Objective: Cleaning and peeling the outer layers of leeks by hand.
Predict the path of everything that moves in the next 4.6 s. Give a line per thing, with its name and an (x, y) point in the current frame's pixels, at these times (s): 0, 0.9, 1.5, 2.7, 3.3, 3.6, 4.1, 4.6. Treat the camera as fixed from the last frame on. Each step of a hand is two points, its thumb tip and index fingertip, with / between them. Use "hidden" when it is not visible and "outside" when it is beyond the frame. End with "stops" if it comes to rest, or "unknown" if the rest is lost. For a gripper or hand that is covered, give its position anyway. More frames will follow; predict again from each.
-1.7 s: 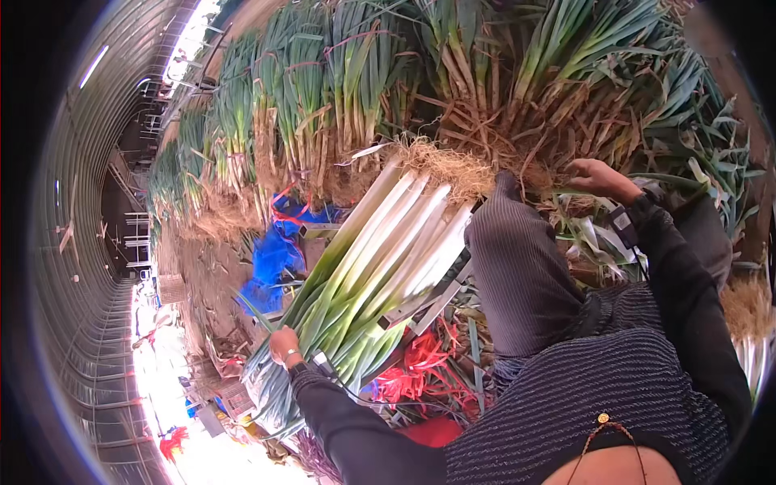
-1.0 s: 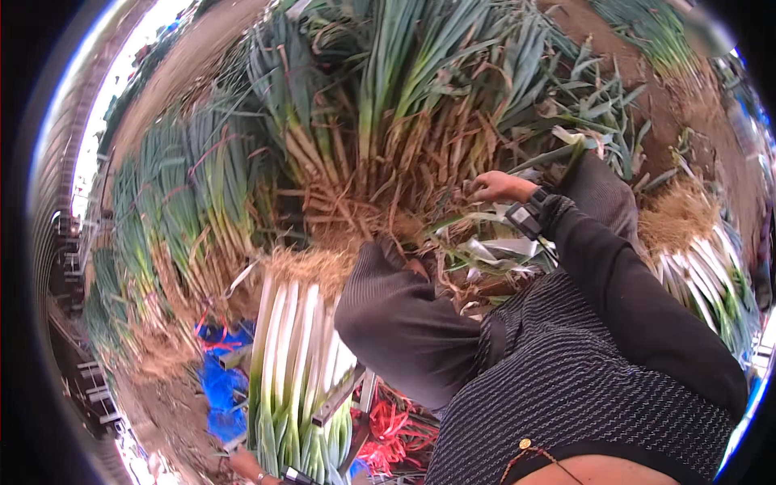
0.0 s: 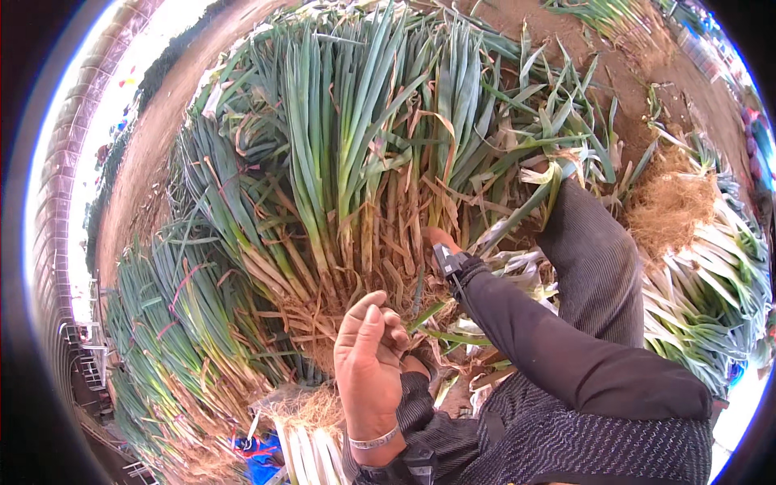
leek with bent green leaves: (439, 182) (504, 272) (411, 363) (230, 388) (237, 405) (235, 432) (212, 385) (238, 412)
left hand: (370, 310)/(376, 294) (346, 308)/(348, 299) (368, 288)/(383, 264) (201, 377)/(196, 351) (233, 329)/(225, 315) (211, 340)/(217, 319) (184, 374)/(178, 351) (269, 312)/(247, 301)
right hand: (416, 239)/(412, 230) (455, 228)/(451, 223) (456, 383)/(431, 301) (450, 305)/(449, 295) (316, 365)/(309, 346) (362, 387)/(354, 377) (498, 329)/(494, 322) (318, 341)/(296, 315)

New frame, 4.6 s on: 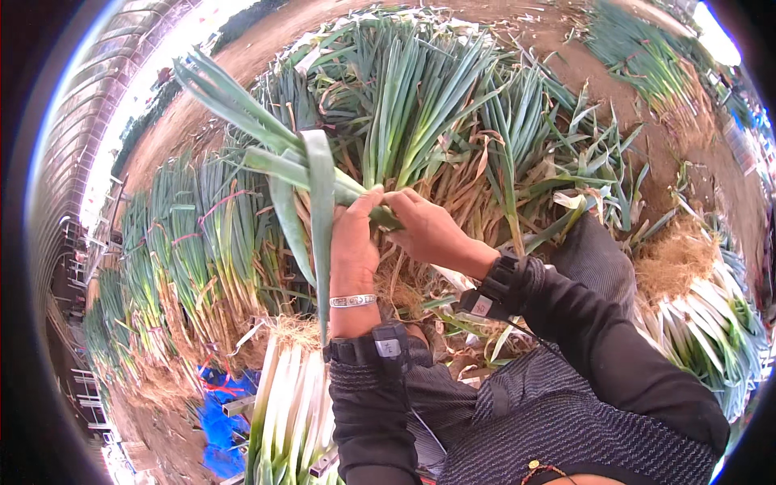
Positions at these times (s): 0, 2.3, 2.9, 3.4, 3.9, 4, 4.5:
leek with bent green leaves: (352, 196) (368, 210) (370, 207) (389, 196) (380, 196) (370, 200) (302, 206)
left hand: (370, 187)/(349, 175) (380, 194)/(366, 186) (387, 191)/(372, 182) (404, 197)/(390, 172) (391, 188)/(366, 166) (379, 185)/(352, 164) (291, 188)/(271, 180)
right hand: (394, 234)/(388, 202) (433, 252)/(436, 238) (431, 252)/(434, 239) (444, 240)/(451, 230) (449, 262)/(454, 254) (452, 266)/(456, 259) (515, 318)/(518, 307)

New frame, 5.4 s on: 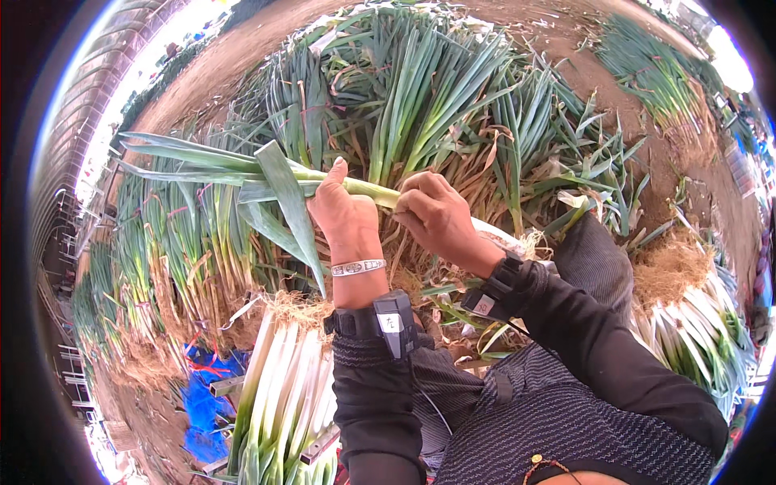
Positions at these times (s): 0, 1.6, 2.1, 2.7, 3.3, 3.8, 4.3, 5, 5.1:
leek with bent green leaves: (352, 188) (475, 243) (721, 234) (731, 299) hidden hidden hidden hidden hidden
leek with long straight leaves: (513, 194) (513, 194) (513, 194) (513, 194) (510, 208) (495, 204) (488, 217) (485, 204) (475, 198)
left hand: (330, 155)/(328, 157) (335, 205)/(312, 179) (314, 175)/(334, 183) (356, 180)/(349, 169) (334, 172)/(342, 169) (358, 161)/(363, 157) (371, 163)/(374, 159) (396, 157)/(400, 155) (404, 151)/(411, 148)
right hand: (402, 214)/(408, 204) (550, 292)/(528, 306) (743, 298)/(724, 284) (714, 251)/(705, 260) (507, 228)/(517, 220) (496, 248)/(497, 242) (481, 235)/(485, 229) (474, 278)/(463, 237) (461, 270)/(460, 230)

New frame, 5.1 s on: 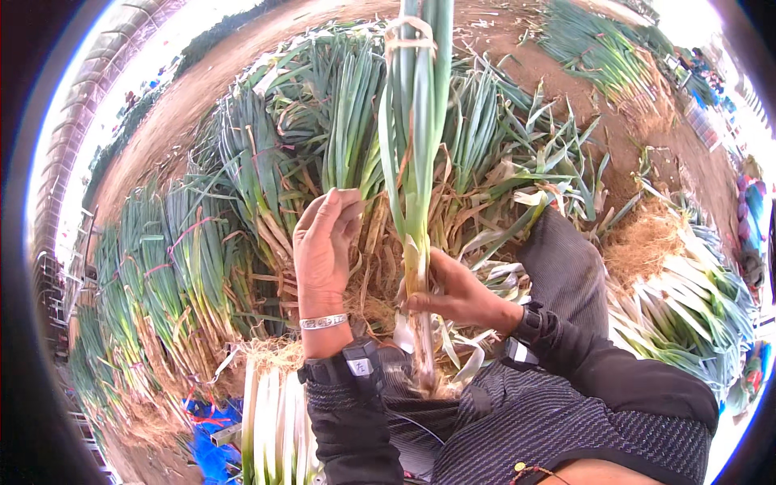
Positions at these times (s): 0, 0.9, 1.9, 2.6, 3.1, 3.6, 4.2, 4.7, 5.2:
leek with long straight leaves: (416, 224) (348, 222) (257, 242) (305, 224) (353, 227) (366, 226) (373, 234) (381, 240) (383, 241)
left hand: (333, 196)/(342, 190) (348, 192)/(338, 183) (239, 198)/(239, 207) (307, 197)/(285, 195) (285, 200)/(278, 195) (337, 216)/(328, 216) (374, 204)/(371, 194) (379, 206)/(376, 198) (373, 201)/(368, 193)
right hand: (410, 300)/(405, 260) (389, 251)/(376, 242) (475, 329)/(469, 321) (351, 265)/(337, 221) (377, 252)/(374, 224) (391, 245)/(385, 223) (396, 254)/(385, 231) (402, 262)/(391, 241) (398, 264)/(387, 244)

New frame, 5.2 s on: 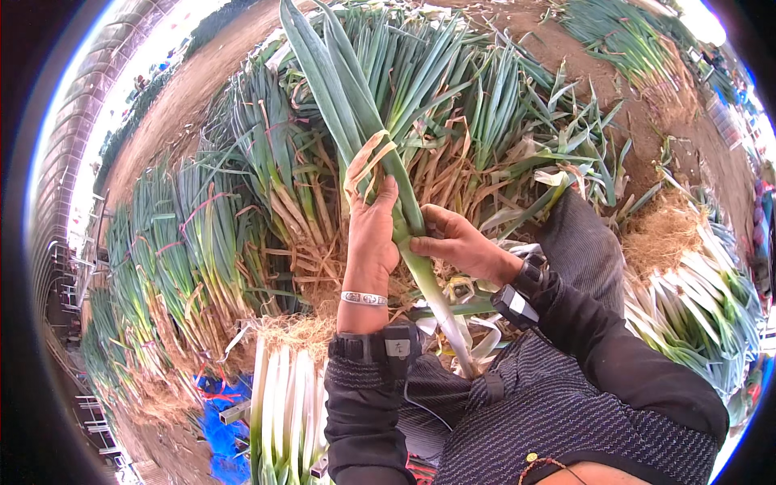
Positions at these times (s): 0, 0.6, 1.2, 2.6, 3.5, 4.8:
leek with long straight leaves: (398, 218) (404, 211) (369, 211) (286, 263) (313, 215) (274, 226)
outer leek leaf with pale sheath: hidden (420, 169) (467, 211) (535, 270) (439, 208) (439, 208)
left hand: (388, 176)/(383, 167) (395, 187)/(395, 171) (385, 192)/(376, 183) (226, 227)/(239, 231) (302, 173)/(302, 184) (258, 180)/(259, 187)
right hand: (413, 243)/(402, 221) (428, 217)/(423, 214) (486, 241)/(465, 235) (604, 299)/(578, 293) (393, 270)/(398, 230) (515, 257)/(519, 243)

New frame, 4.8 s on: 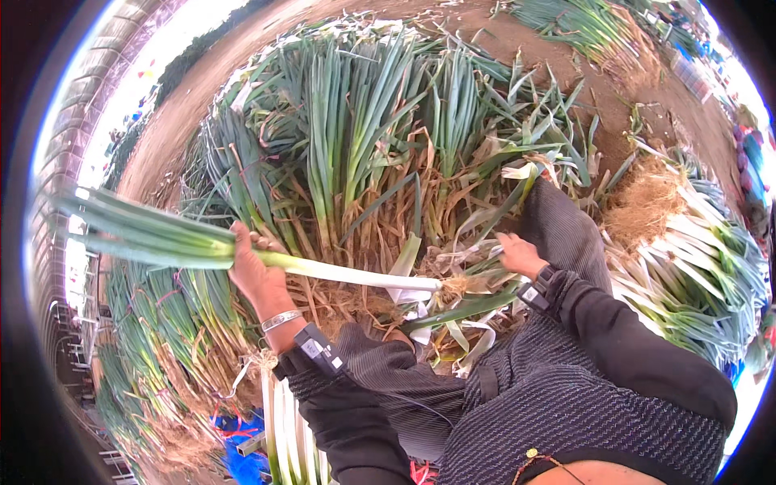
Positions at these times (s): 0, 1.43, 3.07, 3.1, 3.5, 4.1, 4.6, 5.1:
leek with long straight leaves: (261, 258) (732, 246) hidden hidden hidden hidden hidden hidden
bunch of unpeeled leeks: (444, 176) (444, 176) (451, 178) (452, 178) (452, 179) (485, 150) (571, 83) (425, 161)
left hand: (240, 219)/(242, 225) (417, 211)/(401, 192) (384, 219)/(375, 209) (384, 218)/(375, 208) (385, 214)/(377, 204) (387, 212)/(378, 201) (374, 197)/(368, 190) (332, 202)/(327, 198)
right hand: (500, 253)/(503, 238) (723, 213)/(724, 211) (455, 248)/(440, 228) (459, 244)/(442, 228) (455, 228)/(447, 223) (496, 129)/(469, 137) outside (432, 212)/(422, 195)

